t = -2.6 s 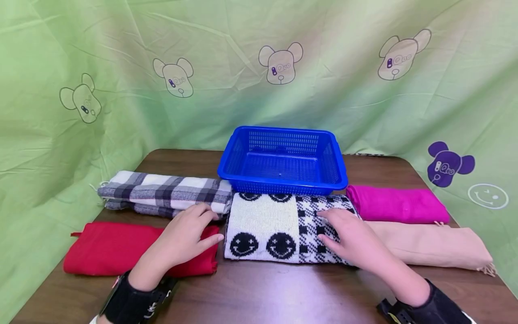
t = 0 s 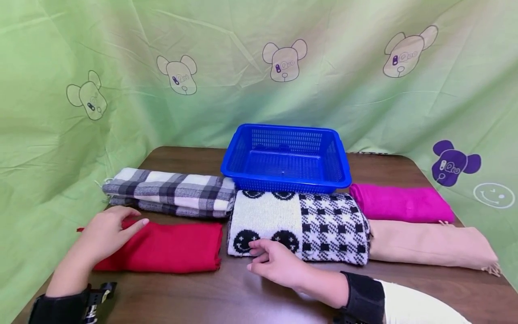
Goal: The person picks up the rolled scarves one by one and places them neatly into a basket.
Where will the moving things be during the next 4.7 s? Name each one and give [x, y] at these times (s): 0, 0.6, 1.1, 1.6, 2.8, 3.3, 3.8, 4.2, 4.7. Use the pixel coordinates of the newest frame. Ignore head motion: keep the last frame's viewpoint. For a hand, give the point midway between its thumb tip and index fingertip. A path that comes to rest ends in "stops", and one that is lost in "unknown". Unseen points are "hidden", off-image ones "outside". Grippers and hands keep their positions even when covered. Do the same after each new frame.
left hand: [138, 223] [112, 223] [99, 222] unknown
right hand: [247, 262] [241, 262] [225, 262] [212, 254] [190, 248] [191, 245] [192, 243] [193, 240] [193, 232]

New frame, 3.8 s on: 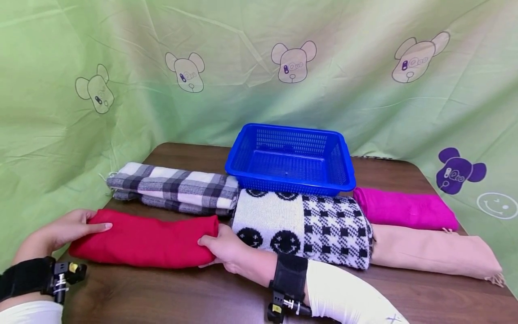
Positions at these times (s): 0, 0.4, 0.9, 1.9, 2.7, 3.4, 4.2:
red scarf: [149, 240] [149, 239] [148, 233] [159, 213] [179, 201] [204, 198] [234, 194]
left hand: [103, 229] [103, 226] [101, 219] [105, 195] [126, 183] [151, 176] [182, 171]
right hand: [195, 240] [195, 237] [195, 229] [214, 208] [238, 198] [265, 196] [296, 190]

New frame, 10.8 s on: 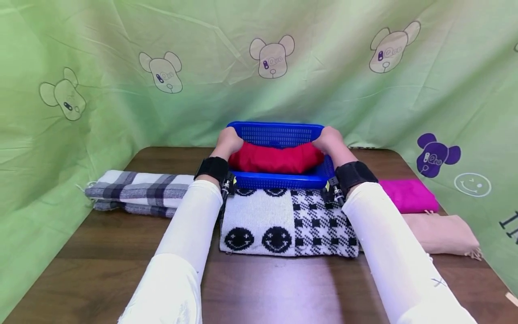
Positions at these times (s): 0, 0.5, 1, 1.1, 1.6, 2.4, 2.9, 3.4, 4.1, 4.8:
left hand: [237, 138] [233, 140] [233, 146] [233, 146] [237, 150] [239, 163] [235, 168] [232, 182] [220, 196] [218, 220]
right hand: [322, 143] [318, 149] [312, 155] [313, 156] [313, 160] [316, 169] [321, 176] [330, 187] [345, 197] [350, 204]

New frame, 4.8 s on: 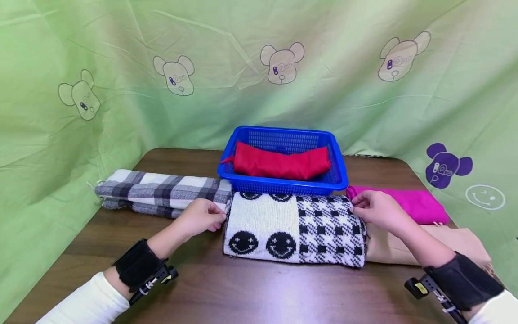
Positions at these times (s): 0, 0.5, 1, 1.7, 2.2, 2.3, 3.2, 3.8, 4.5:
black and white smiley houndstooth scarf: [295, 228] [295, 228] [296, 228] [291, 241] [291, 243] [291, 243] [291, 245] [294, 248] [293, 240]
left hand: [223, 221] [228, 223] [235, 223] [229, 238] [229, 238] [229, 237] [234, 236] [234, 237] [229, 224]
right hand: [357, 211] [351, 214] [343, 218] [342, 230] [345, 228] [344, 228] [343, 232] [348, 230] [350, 221]

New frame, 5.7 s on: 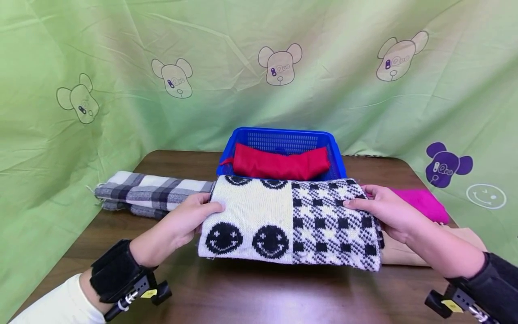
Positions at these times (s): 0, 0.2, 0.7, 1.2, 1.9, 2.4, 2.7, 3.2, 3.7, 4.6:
black and white smiley houndstooth scarf: [291, 221] [291, 218] [292, 208] [291, 202] [289, 189] [290, 183] [290, 181] [290, 176] [290, 165] [288, 145]
left hand: [224, 207] [224, 202] [224, 193] [225, 187] [225, 173] [228, 169] [230, 167] [231, 162] [233, 150] [232, 132]
right hand: [352, 199] [352, 195] [352, 188] [349, 183] [344, 170] [344, 165] [342, 163] [340, 158] [340, 146] [337, 125]

